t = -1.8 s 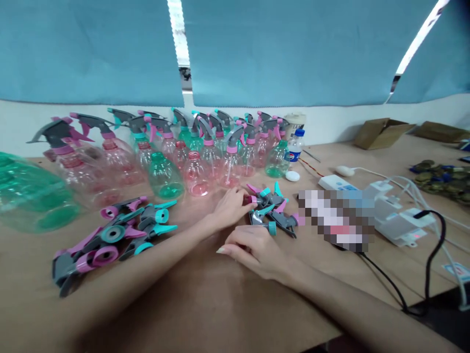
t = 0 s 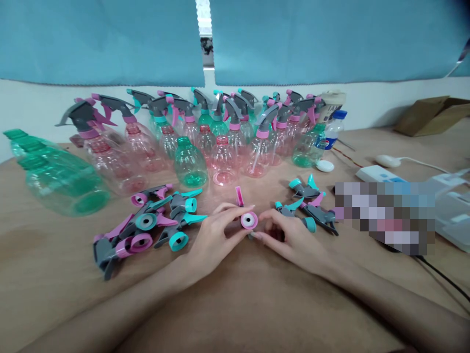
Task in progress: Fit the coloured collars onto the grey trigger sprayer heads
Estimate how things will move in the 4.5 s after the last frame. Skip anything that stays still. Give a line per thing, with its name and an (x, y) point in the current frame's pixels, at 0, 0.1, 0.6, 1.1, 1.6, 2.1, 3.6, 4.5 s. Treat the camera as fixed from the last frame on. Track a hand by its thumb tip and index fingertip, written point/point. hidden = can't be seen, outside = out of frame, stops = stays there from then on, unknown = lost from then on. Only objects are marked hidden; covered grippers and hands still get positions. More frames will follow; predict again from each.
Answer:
grey trigger sprayer head with pink collar: (245, 218) (247, 220) (248, 222) (249, 224) (249, 225) stops
small white round sprayer insert: (249, 220) (251, 223) (250, 225) (252, 226) (253, 228) (255, 229) (270, 224) (259, 229)
left hand: (249, 229)/(256, 210) (250, 231)/(258, 213) (253, 233)/(262, 215) (257, 236)/(255, 223) (256, 236)/(259, 221) (256, 238)/(260, 220) stops
right hand: (257, 236)/(254, 227) (257, 237)/(255, 223) (255, 243)/(253, 224) (257, 247)/(256, 228) (254, 246)/(255, 225) (256, 242)/(256, 227) (267, 229)/(273, 230) (265, 230)/(262, 231)

